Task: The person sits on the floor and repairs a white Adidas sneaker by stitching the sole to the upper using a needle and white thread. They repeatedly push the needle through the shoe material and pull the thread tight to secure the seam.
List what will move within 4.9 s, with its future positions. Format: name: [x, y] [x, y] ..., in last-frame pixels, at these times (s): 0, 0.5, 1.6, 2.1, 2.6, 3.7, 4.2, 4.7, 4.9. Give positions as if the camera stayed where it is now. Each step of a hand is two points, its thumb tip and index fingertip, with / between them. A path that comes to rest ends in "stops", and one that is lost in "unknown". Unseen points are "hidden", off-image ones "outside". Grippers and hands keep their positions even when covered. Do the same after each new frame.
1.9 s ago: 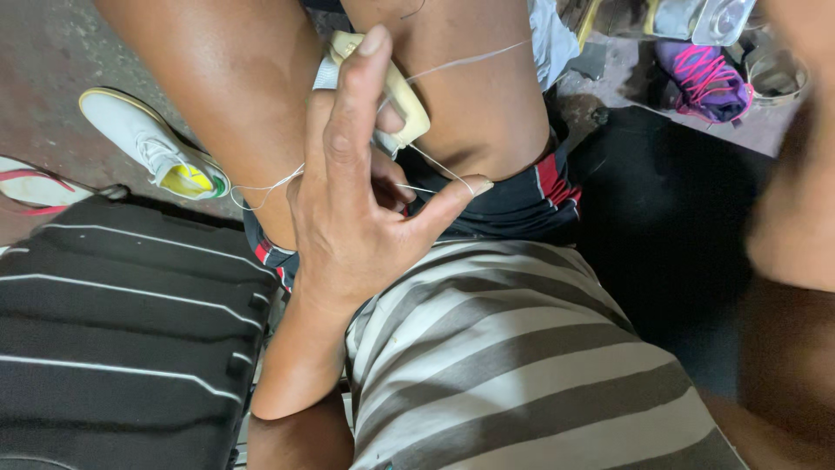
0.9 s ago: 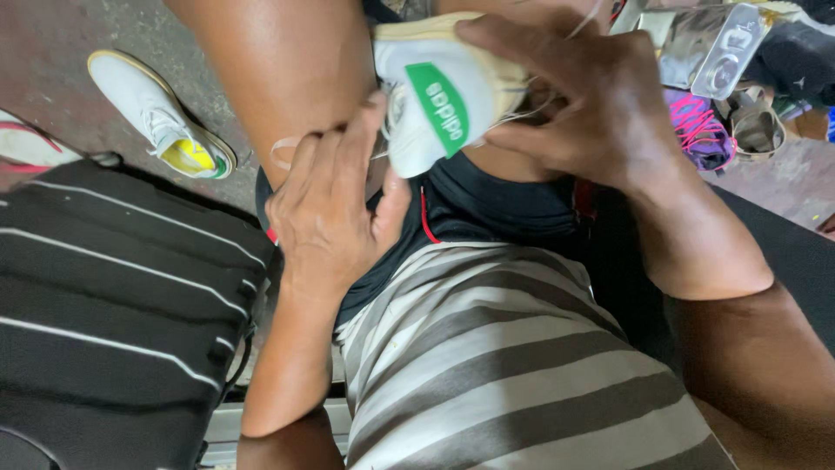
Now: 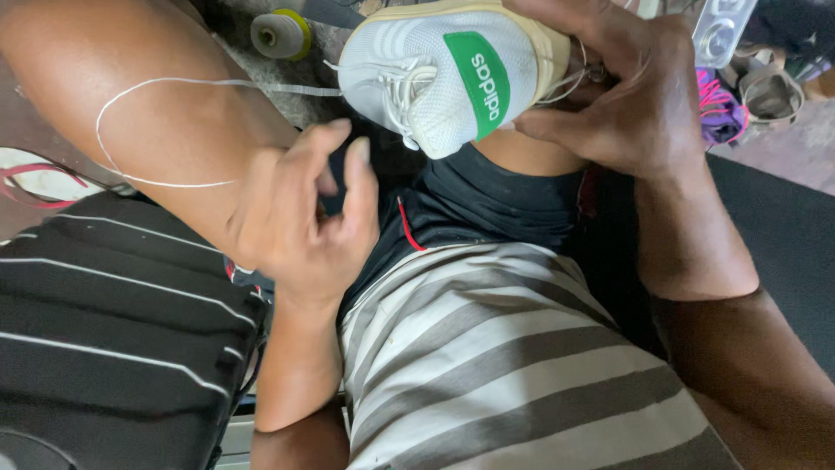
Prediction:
white Adidas sneaker with green heel: [450, 76] [445, 80] [370, 90] [395, 99] [376, 101] [357, 104] [347, 103] [352, 106] [342, 107]
stitching awl: [594, 73] [582, 75] [542, 115] hidden hidden hidden [434, 127] [450, 131] [438, 131]
white thread: [124, 98] [118, 113] [462, 115] [530, 106] [464, 125] [472, 91] [521, 67] stops
left hand: [346, 157]/[336, 153] [443, 123]/[427, 69] [367, 138]/[334, 76] [380, 154]/[387, 101] [382, 158]/[385, 104] [387, 145]/[368, 107] [374, 133]/[364, 99] [369, 135]/[365, 107] [350, 135]/[337, 94]
right hand: [508, 120]/[528, 14] [507, 114]/[514, 23] [480, 127]/[502, 123] [571, 89]/[549, 107] [505, 108]/[504, 138] [572, 80]/[562, 53] [475, 129]/[438, 108] [477, 135]/[446, 109] [470, 140]/[436, 116]

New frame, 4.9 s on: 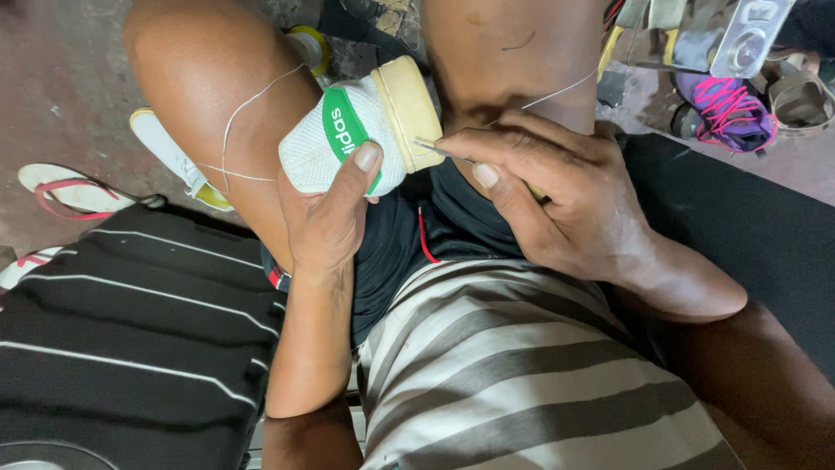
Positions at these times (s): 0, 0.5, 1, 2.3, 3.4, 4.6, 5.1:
white Adidas sneaker with green heel: [360, 127] [367, 120] [374, 110] [393, 93] [388, 118] [382, 118] [375, 114]
stitching awl: [450, 153] [440, 140] [436, 126] [539, 94] [471, 137] [480, 108] [474, 105]
white thread: [551, 94] [551, 94] [551, 94] [337, 180] [253, 198] [475, 111] [468, 107]
left hand: [367, 152]/[357, 113] [384, 145]/[376, 118] [408, 144]/[397, 129] [327, 198]/[312, 191] [399, 146]/[410, 134] [393, 151]/[395, 138] [388, 148]/[390, 133]
right hand: [480, 161]/[449, 139] [495, 161]/[454, 132] [490, 168]/[454, 127] [534, 97]/[525, 87] [468, 139]/[461, 126] [465, 151]/[532, 97] [483, 132]/[543, 107]

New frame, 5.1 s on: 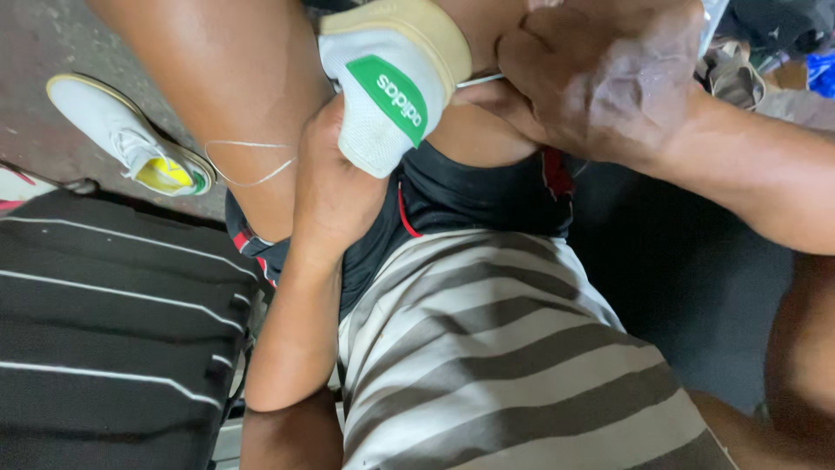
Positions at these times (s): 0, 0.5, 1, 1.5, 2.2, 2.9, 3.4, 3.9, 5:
white Adidas sneaker with green heel: [391, 81] [386, 88] [369, 75] [369, 75] [369, 75] [369, 75] [341, 95] [451, 70] [457, 75]
stitching awl: [493, 78] hidden hidden hidden hidden hidden [414, 109] [598, 83] [557, 98]
white thread: [483, 81] [491, 83] [450, 114] [438, 120] [438, 131] [430, 151] [284, 174] [386, 127] [509, 128]
left hand: [406, 120]/[404, 104] [357, 148]/[360, 120] [454, 172]/[426, 136] [349, 158]/[329, 101] [457, 170]/[365, 51] [445, 164]/[362, 51] [286, 171]/[257, 113] [356, 126]/[303, 190] [431, 110]/[425, 70]
right hand: [502, 107]/[564, 83] [551, 73]/[593, 49] [478, 130]/[527, 96] [448, 133]/[467, 106] [492, 135]/[494, 100] [477, 128]/[457, 85] [400, 143]/[370, 47] [529, 119]/[557, 17] [497, 154]/[548, 0]

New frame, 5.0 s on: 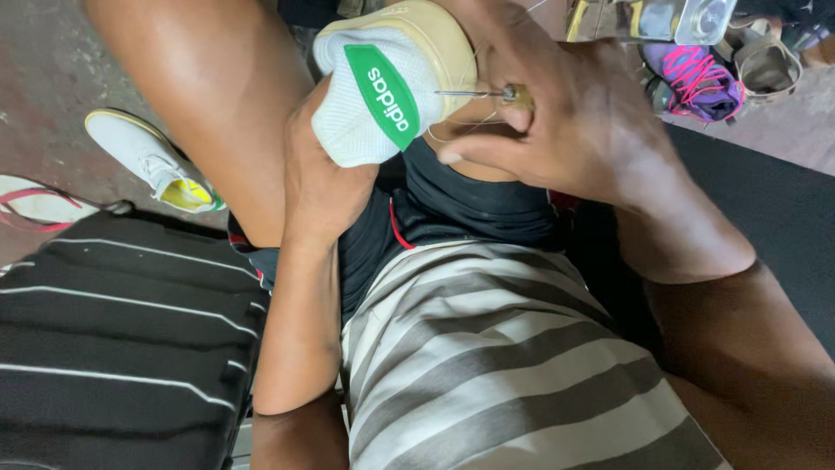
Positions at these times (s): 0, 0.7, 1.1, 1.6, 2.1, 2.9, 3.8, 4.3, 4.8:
white Adidas sneaker with green heel: [394, 81] [359, 101] [342, 104] [306, 96] [332, 99] [336, 102] [331, 96] [312, 95] [380, 86]
stitching awl: [498, 93] [525, 92] [447, 89] [390, 109] [440, 68] [541, 107] [402, 107] [476, 93] [552, 78]
white thread: [457, 127] [440, 121] outside outside outside [459, 119] [444, 57] [444, 57] [179, 177]
left hand: [388, 115]/[378, 77] [353, 148]/[354, 90] [366, 149]/[366, 109] [363, 144]/[361, 110] [357, 149]/[352, 119] [355, 132]/[347, 124] [369, 130]/[359, 113] [367, 119]/[355, 108] [94, 190]/[127, 199]
right hand: [453, 153]/outside [466, 123]/[486, 120] [403, 107]/[427, 124] [325, 90]/[364, 102] [377, 43]/[412, 79] [522, 102]/[506, 86] [458, 136]/[419, 100] [405, 116]/[397, 95] [524, 77]/[527, 70]

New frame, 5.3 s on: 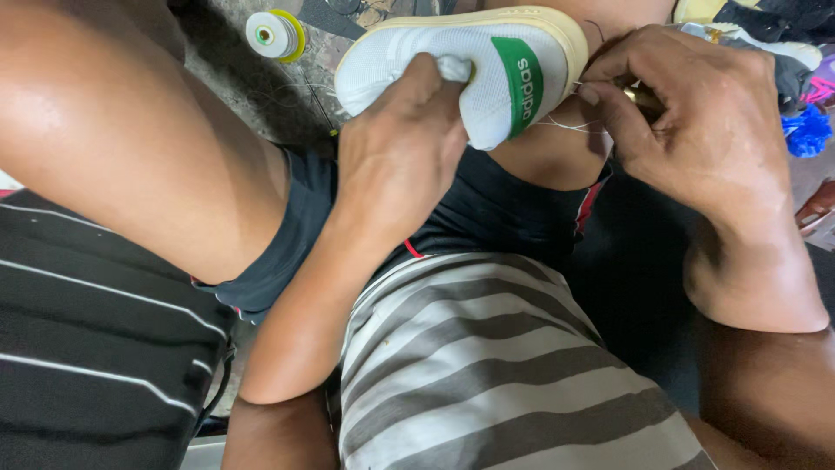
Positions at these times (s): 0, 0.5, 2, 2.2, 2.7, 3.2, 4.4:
white Adidas sneaker with green heel: [470, 72] [450, 77] [407, 89] [405, 89] [396, 71] stops
stitching awl: [626, 93] [599, 95] hidden [567, 79] hidden hidden hidden
white thread: [564, 125] [542, 126] [491, 105] [503, 97] [471, 114] [440, 137] [448, 165]
left hand: [470, 115]/[466, 99] [416, 123]/[430, 105] [423, 112]/[429, 97] [413, 106]/[421, 91] [353, 158]/[331, 118] [368, 106]/[368, 99] [491, 190]/[402, 31]
right hand: [601, 88]/[607, 97] [562, 104]/[569, 88] [492, 113]/[557, 79] [526, 97]/[573, 47] [487, 130]/[542, 105] [434, 169]/[452, 103] [600, 126]/[607, 101]

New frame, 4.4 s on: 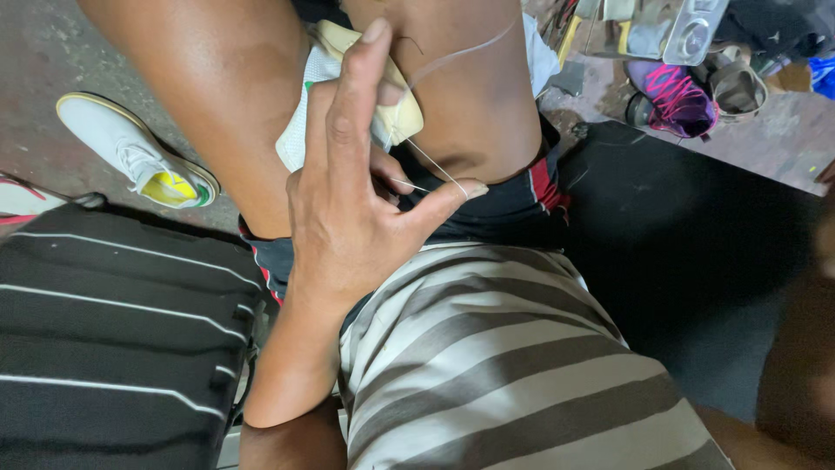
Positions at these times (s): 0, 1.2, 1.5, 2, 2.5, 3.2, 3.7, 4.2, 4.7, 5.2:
white Adidas sneaker with green heel: [359, 94] [392, 101] [398, 105] [451, 88] [416, 105] [404, 108] [402, 106] [385, 115] [364, 115] [359, 144]
stitching awl: hidden [436, 121] [443, 108] [561, 90] [534, 104] [525, 102] [512, 125] [511, 119] [450, 96] [384, 108]
white thread: [437, 167] [512, 47] [518, 37] [525, 59] [503, 84] [268, 186] [270, 187] [481, 122] outside [463, 15]
left hand: [482, 193]/[367, 37] [359, 155]/[324, 124] [373, 145]/[328, 129] [405, 173]/[395, 134] [367, 161]/[348, 177] [378, 170]/[374, 140] [395, 141]/[390, 115] [378, 136]/[357, 99] [386, 158]/[392, 121] [392, 167]/[382, 135]
right hand: [605, 110]/[611, 82] [424, 147]/[408, 66] [429, 140]/[421, 56] [492, 129]/[508, 48] [466, 149]/[473, 65] [462, 142]/[463, 55] [477, 185]/[483, 37] [463, 145]/[482, 100] [387, 125]/[415, 117] [330, 95]/[358, 93]

